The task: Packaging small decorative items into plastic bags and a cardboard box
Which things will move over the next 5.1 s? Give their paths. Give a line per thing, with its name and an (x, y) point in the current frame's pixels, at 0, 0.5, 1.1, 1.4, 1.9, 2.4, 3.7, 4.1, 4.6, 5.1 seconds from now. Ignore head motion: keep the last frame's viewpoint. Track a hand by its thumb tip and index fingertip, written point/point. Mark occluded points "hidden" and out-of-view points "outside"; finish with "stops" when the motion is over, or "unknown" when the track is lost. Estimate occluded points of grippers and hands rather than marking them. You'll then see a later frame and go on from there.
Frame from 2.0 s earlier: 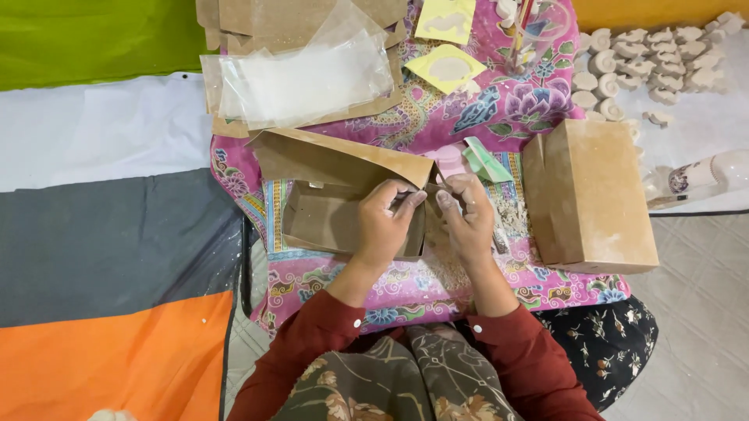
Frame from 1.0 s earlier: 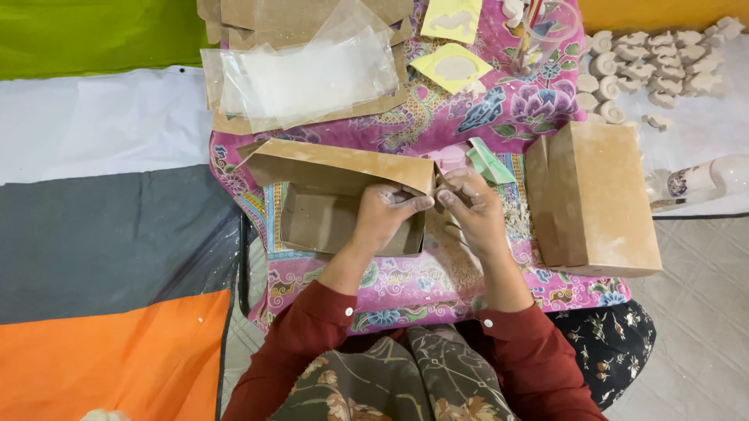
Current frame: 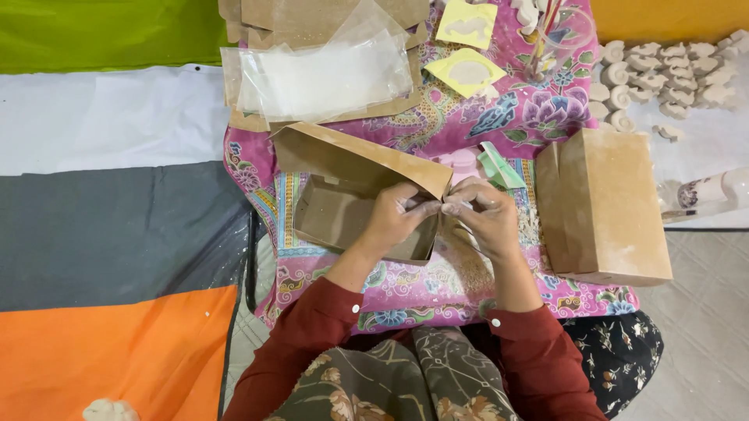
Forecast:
open brown cardboard box with hinged lid: (363, 196) (368, 207) (385, 211) (379, 210) (384, 211) (385, 213) (390, 208) (393, 209) (397, 203) (393, 203)
left hand: (444, 207)/(439, 198) (288, 200)/(254, 198) (303, 213)/(291, 209) (280, 206)/(279, 209) (302, 208)/(300, 201) (306, 213)/(306, 210) (310, 211)/(311, 213) (312, 208)/(315, 210) (320, 213)/(317, 213) (317, 208)/(310, 216)
right hand: (441, 208)/(450, 204) (463, 176)/(476, 175) (298, 233)/(329, 206) (323, 210)/(331, 196) (312, 217)/(327, 212) (313, 221)/(326, 221) (322, 219)/(334, 218) (323, 219)/(333, 216) (332, 219)/(344, 212) (334, 212)/(335, 212)

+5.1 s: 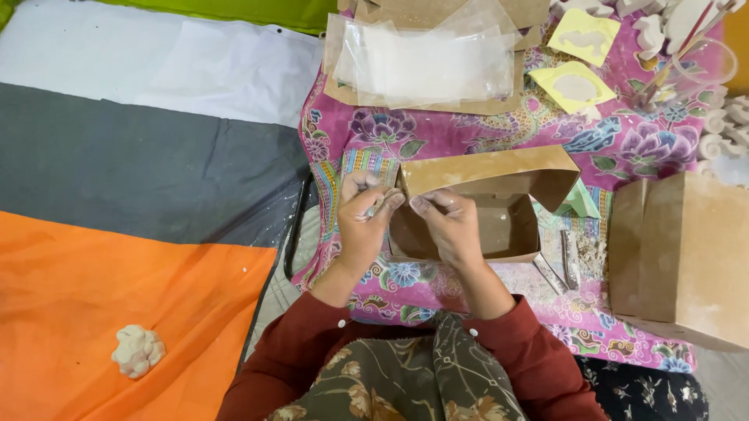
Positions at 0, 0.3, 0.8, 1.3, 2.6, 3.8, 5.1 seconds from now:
open brown cardboard box with hinged lid: (477, 206) (477, 207) (479, 209) (477, 213) (451, 207) (442, 158) (449, 163)
left hand: (401, 195)/(393, 201) (396, 193)/(391, 194) (398, 202)/(395, 202) (406, 188)/(392, 157) (393, 181)/(383, 170) (385, 135)/(375, 133) (261, 205)/(254, 202)
right hand: (410, 202)/(411, 202) (400, 201)/(408, 201) (404, 207)/(408, 203) (406, 228)/(420, 209) (508, 203)/(524, 189) (534, 114)/(532, 122) outside

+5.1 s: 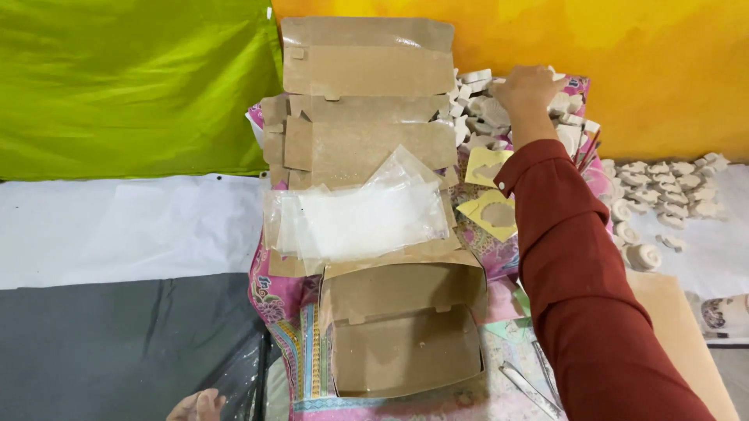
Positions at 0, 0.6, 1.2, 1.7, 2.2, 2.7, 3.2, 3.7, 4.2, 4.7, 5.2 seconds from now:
white spiral plaster piece: hidden (489, 83) outside (456, 408) (488, 400) (498, 415) (493, 396) (503, 402) (496, 399) (503, 400) (509, 399)
small metal scraping tool: (530, 392) (530, 392) (530, 392) (523, 380) (513, 403) (507, 400) (528, 416) (527, 404) (506, 404) (521, 383) (501, 401)
left hand: (207, 386)/(200, 383) (219, 381)/(216, 383) outside (447, 380)/(460, 374) (491, 362)/(495, 369) (497, 375)/(509, 385) (486, 357)/(505, 366) (489, 358)/(508, 366) (486, 359)/(510, 378) stops
right hand: (481, 74)/(513, 70) (522, 72)/(483, 72) outside (528, 388)/(531, 385) (511, 408)/(513, 398) (519, 405)/(515, 404) outside/(535, 419) (527, 407)/(533, 399) outside/(513, 413) (523, 397)/(527, 388) (498, 415)/(507, 412)

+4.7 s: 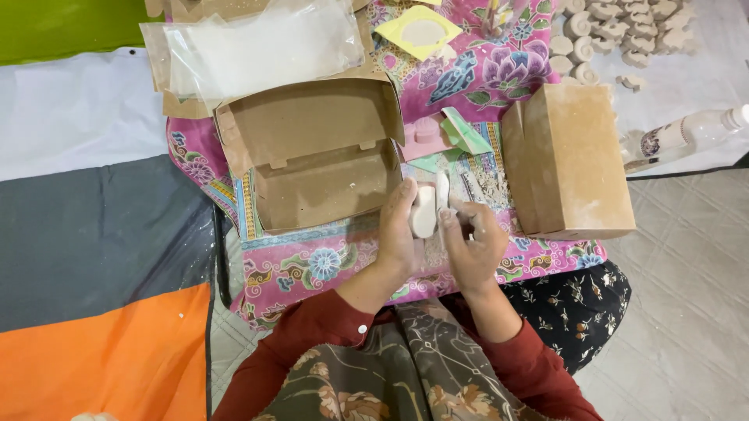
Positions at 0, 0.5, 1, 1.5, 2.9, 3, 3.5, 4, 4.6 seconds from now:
white spiral plaster piece: (424, 212) (431, 212) (426, 210) (415, 208) (443, 212) (439, 204) (452, 196) (445, 196) (442, 191)
small metal scraping tool: (442, 196) (425, 215) (447, 188) (423, 209) (468, 175) (457, 189) (476, 171) (463, 177) (445, 204)
left hand: (412, 181)/(430, 188) (411, 181)/(430, 193) (413, 179)/(432, 186) (402, 170)/(427, 178) (437, 176)/(449, 187) (438, 171)/(447, 183) (446, 165)/(455, 173) (440, 167)/(444, 176) (436, 158)/(441, 173)
right hand: (447, 211)/(452, 204) (425, 231)/(433, 227) (452, 203)/(455, 198) (425, 222)/(433, 220) (470, 190)/(472, 193) (457, 205)/(459, 210) (479, 186)/(481, 186) (468, 191)/(468, 194) (444, 221)/(449, 223)

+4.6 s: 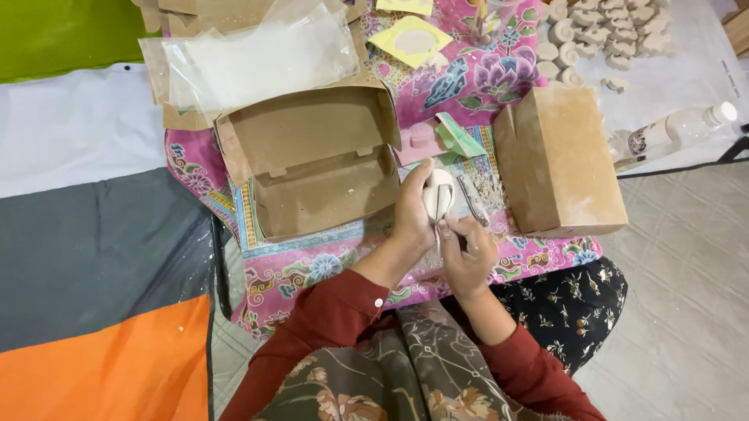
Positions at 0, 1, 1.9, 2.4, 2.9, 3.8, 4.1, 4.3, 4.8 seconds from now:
small metal scraping tool: (442, 207) (489, 164) (454, 183) (429, 201) (459, 177) (442, 197) (443, 199) (459, 179) (458, 178)
left hand: (432, 162)/(437, 177) (471, 202)/(456, 172) (454, 200)/(436, 194) (449, 198)/(439, 192) (454, 201)/(435, 197) (444, 207)/(425, 202) (448, 206)/(429, 202) (462, 211)/(437, 208) (457, 214)/(431, 207)
right hand: (442, 224)/(447, 226) (499, 178)/(502, 164) (471, 192)/(466, 186) (447, 215)/(443, 215) (476, 185)/(471, 179) (460, 207)/(454, 207) (460, 206)/(452, 210) (474, 189)/(470, 185) (474, 183)/(467, 181)

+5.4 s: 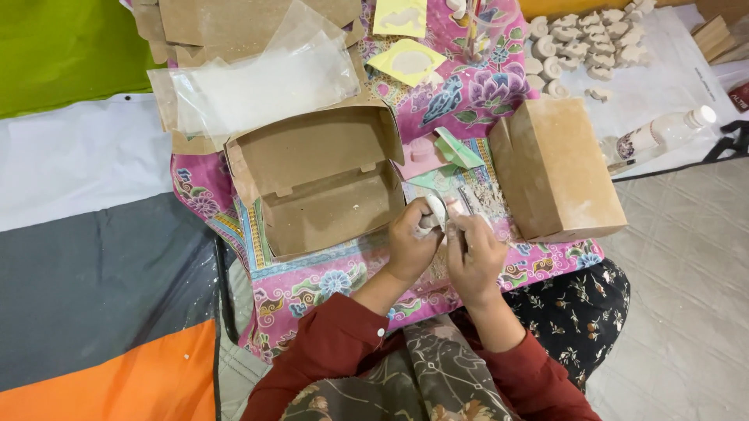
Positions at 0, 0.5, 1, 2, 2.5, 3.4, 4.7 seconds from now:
small metal scraping tool: (439, 214) (450, 202) (454, 193) (458, 195) (447, 209) (456, 203) (451, 199)
right hand: (452, 222)/(449, 226) (471, 207)/(461, 211) (469, 201)/(462, 198) (473, 203)/(468, 200) (463, 218)/(455, 217) (470, 208)/(464, 202) (453, 214)/(458, 205)

